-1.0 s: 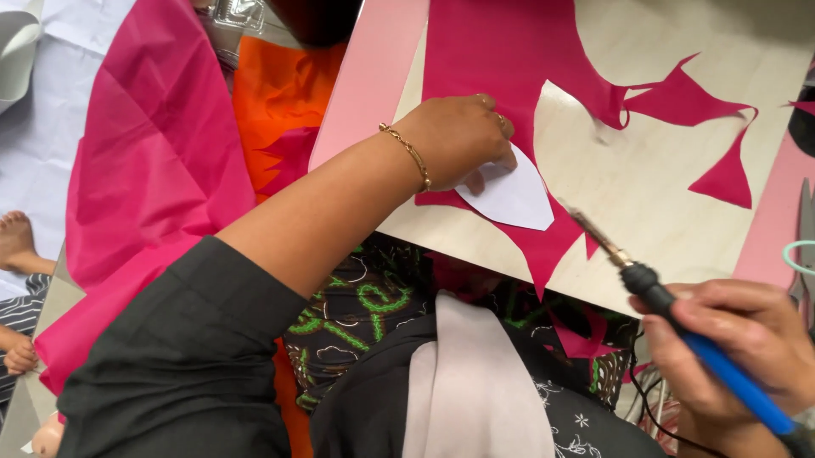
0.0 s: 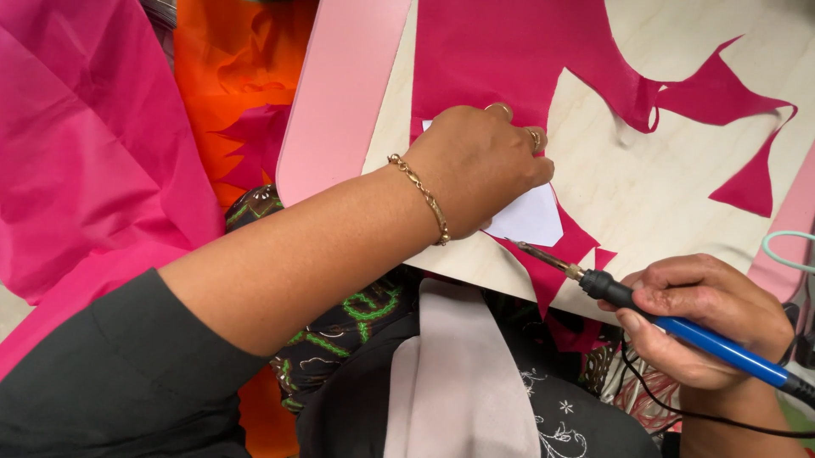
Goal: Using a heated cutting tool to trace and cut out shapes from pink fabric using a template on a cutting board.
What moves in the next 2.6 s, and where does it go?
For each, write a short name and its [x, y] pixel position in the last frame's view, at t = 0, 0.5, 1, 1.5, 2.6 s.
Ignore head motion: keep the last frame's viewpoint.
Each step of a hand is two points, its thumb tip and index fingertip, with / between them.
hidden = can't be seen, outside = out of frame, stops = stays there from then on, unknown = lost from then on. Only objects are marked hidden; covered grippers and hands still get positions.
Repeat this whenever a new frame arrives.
blue-handled heated cutting tool: [662, 321] [649, 303] [642, 295] [641, 291] [655, 291]
left hand: [480, 189]/[514, 181] [464, 196]/[524, 176] [474, 188]/[524, 177] [484, 181]/[523, 177] [483, 186]/[515, 186]
right hand: [619, 301]/[651, 306] [607, 298]/[627, 288] [602, 292]/[614, 278] [605, 286]/[614, 275] [617, 288]/[624, 279]

